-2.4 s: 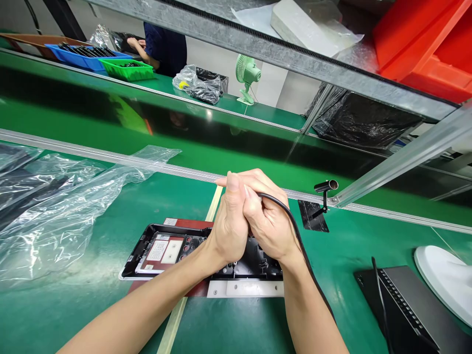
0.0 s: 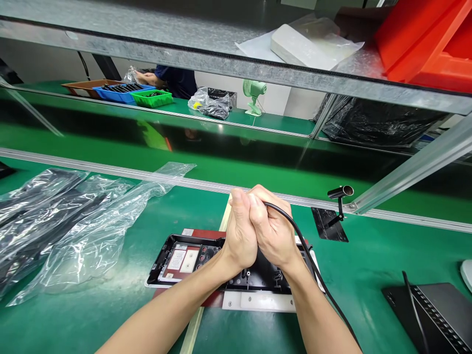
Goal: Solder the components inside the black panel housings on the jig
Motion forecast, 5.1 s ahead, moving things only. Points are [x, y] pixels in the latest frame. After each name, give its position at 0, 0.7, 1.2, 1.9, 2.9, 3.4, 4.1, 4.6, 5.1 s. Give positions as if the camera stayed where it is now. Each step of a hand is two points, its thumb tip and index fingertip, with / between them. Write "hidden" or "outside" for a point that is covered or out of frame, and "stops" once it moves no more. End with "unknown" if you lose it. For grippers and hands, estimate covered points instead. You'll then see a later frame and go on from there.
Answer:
right hand: [246, 201]/[246, 219] [251, 197]/[255, 221] stops

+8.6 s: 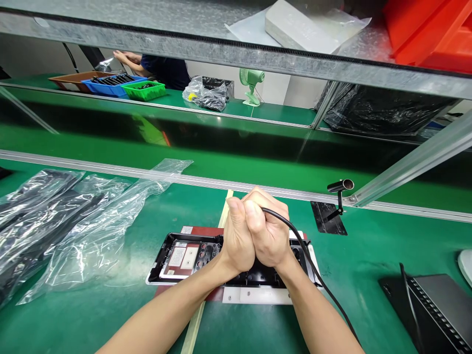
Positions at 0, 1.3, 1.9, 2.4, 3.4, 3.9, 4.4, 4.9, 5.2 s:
soldering iron with yellow handle and black cord: [254, 218] [253, 219] [253, 219] [253, 220] [253, 232] [245, 232] [241, 234] [247, 236] [246, 236]
left hand: [238, 200]/[254, 228] [236, 200]/[250, 227] [238, 201]/[255, 229] [236, 201]/[253, 227] [221, 207]/[249, 215] [233, 249]/[227, 261] [233, 249]/[230, 257] stops
right hand: [245, 203]/[249, 227] [244, 206]/[248, 228] [245, 205]/[247, 226] [244, 206]/[246, 227] [253, 203]/[232, 218] [243, 206]/[246, 229] [251, 201]/[246, 226] [261, 204]/[250, 228] [261, 206]/[250, 229]

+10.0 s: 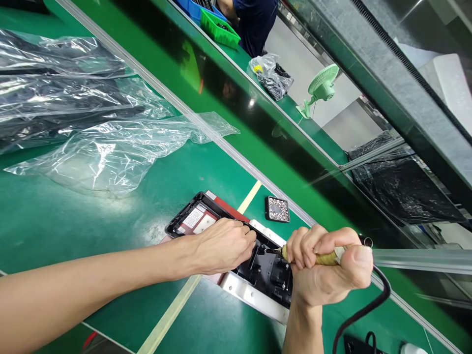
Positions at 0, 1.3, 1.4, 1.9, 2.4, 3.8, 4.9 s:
soldering iron with yellow handle and black cord: [312, 256] [311, 256] [311, 256] [313, 256] [313, 256] [314, 255] [328, 263]
right hand: [350, 242]/[323, 257] [349, 238]/[322, 255] [350, 238]/[322, 255] [355, 240]/[325, 255] [354, 240]/[324, 254] [352, 238]/[327, 254] [393, 255]/[352, 272]

